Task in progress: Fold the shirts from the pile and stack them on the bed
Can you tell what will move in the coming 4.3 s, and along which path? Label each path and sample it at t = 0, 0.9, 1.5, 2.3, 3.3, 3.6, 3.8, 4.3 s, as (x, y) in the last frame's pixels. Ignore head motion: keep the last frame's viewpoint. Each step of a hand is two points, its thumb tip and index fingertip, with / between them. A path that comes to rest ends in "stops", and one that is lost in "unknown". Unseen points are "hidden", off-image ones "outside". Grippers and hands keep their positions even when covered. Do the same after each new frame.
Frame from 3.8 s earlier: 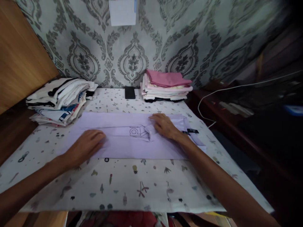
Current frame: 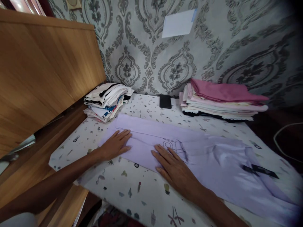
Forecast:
lavender T-shirt: (175, 151) (178, 151) (177, 151) (176, 149) (158, 150) (157, 148) (161, 149) (155, 145)
left hand: (129, 145)/(133, 135) (125, 129)/(128, 128) (133, 143)/(136, 136) (127, 125)/(128, 121) (124, 127)/(124, 120) (131, 128)/(129, 121) (178, 141)/(172, 127) (230, 164)/(216, 144)
right hand: (157, 166)/(151, 152) (158, 167)/(152, 153) (136, 133)/(133, 132) (131, 125)/(128, 125) (152, 139)/(152, 129) (198, 153)/(200, 142) (216, 158)/(214, 145) (263, 175)/(268, 172)

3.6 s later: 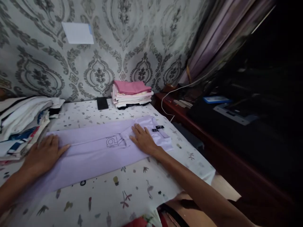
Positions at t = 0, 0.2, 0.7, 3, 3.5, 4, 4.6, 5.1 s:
lavender T-shirt: (102, 150) (102, 149) (101, 148) (89, 152) (87, 153) (88, 152) (92, 151) (89, 153)
left hand: (67, 145)/(64, 138) (111, 136)/(107, 125) (145, 133)/(139, 123) (114, 120)/(121, 125) (100, 123)/(100, 126) (116, 134)/(117, 126) (96, 123)/(99, 126) (97, 121)/(102, 127)
right hand: (129, 136)/(129, 127) (137, 133)/(136, 125) (158, 130)/(160, 127) (113, 137)/(113, 133) (104, 140)/(105, 132) (100, 164)/(99, 150) (129, 139)/(130, 134) (111, 136)/(113, 129)

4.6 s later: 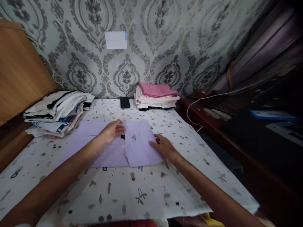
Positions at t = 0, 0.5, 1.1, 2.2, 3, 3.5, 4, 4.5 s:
lavender T-shirt: (114, 144) (111, 145) (101, 147) (100, 144) (101, 144) (104, 144) (94, 146) (87, 143)
left hand: (120, 119)/(122, 123) (121, 118)/(125, 124) (119, 126)/(118, 128) (121, 128)/(122, 120) (112, 142)/(114, 131) (117, 140)/(118, 131) (100, 136)/(101, 131) (83, 138)/(83, 130)
right hand: (149, 141)/(150, 136) (134, 134)/(136, 128) (111, 141)/(113, 131) (107, 161)/(103, 161) (119, 140)/(120, 135) (117, 137)/(117, 129) (100, 142)/(103, 133) (87, 155)/(85, 148)

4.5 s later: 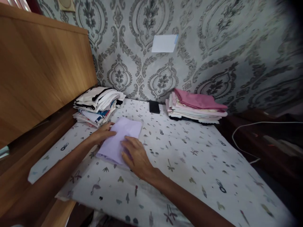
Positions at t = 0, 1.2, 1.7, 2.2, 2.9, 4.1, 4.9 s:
lavender T-shirt: (121, 140) (119, 143) (149, 135) (173, 133) (200, 94) stops
white sleeveless top with black stripes: (91, 96) (91, 96) (91, 96) (91, 96) (91, 96) (95, 95) (144, 150)
right hand: (122, 152)/(119, 144) (123, 152)/(127, 145) (178, 133)/(168, 136) unknown

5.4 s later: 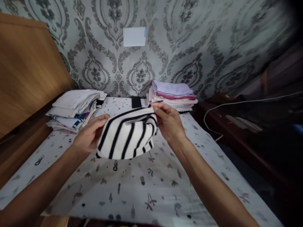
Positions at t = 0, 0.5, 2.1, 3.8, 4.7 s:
white sleeveless top with black stripes: (128, 134) (125, 140) (136, 153) (132, 145) (135, 144)
left hand: (110, 121)/(107, 126) (111, 153)/(110, 151) (137, 102)/(137, 99) unknown
right hand: (149, 108)/(148, 105) (137, 140)/(134, 134) unknown

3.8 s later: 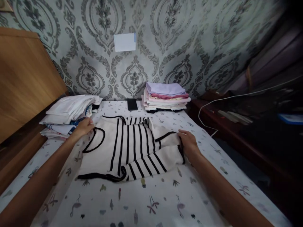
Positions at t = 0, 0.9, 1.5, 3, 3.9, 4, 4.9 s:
white sleeveless top with black stripes: (130, 147) (133, 146) (133, 145) (139, 154) (137, 159) (136, 158) (136, 153)
right hand: (176, 130)/(177, 128) (167, 112)/(165, 114) (161, 119)/(159, 115) (201, 197)/(187, 187) (209, 208)/(196, 199) unknown

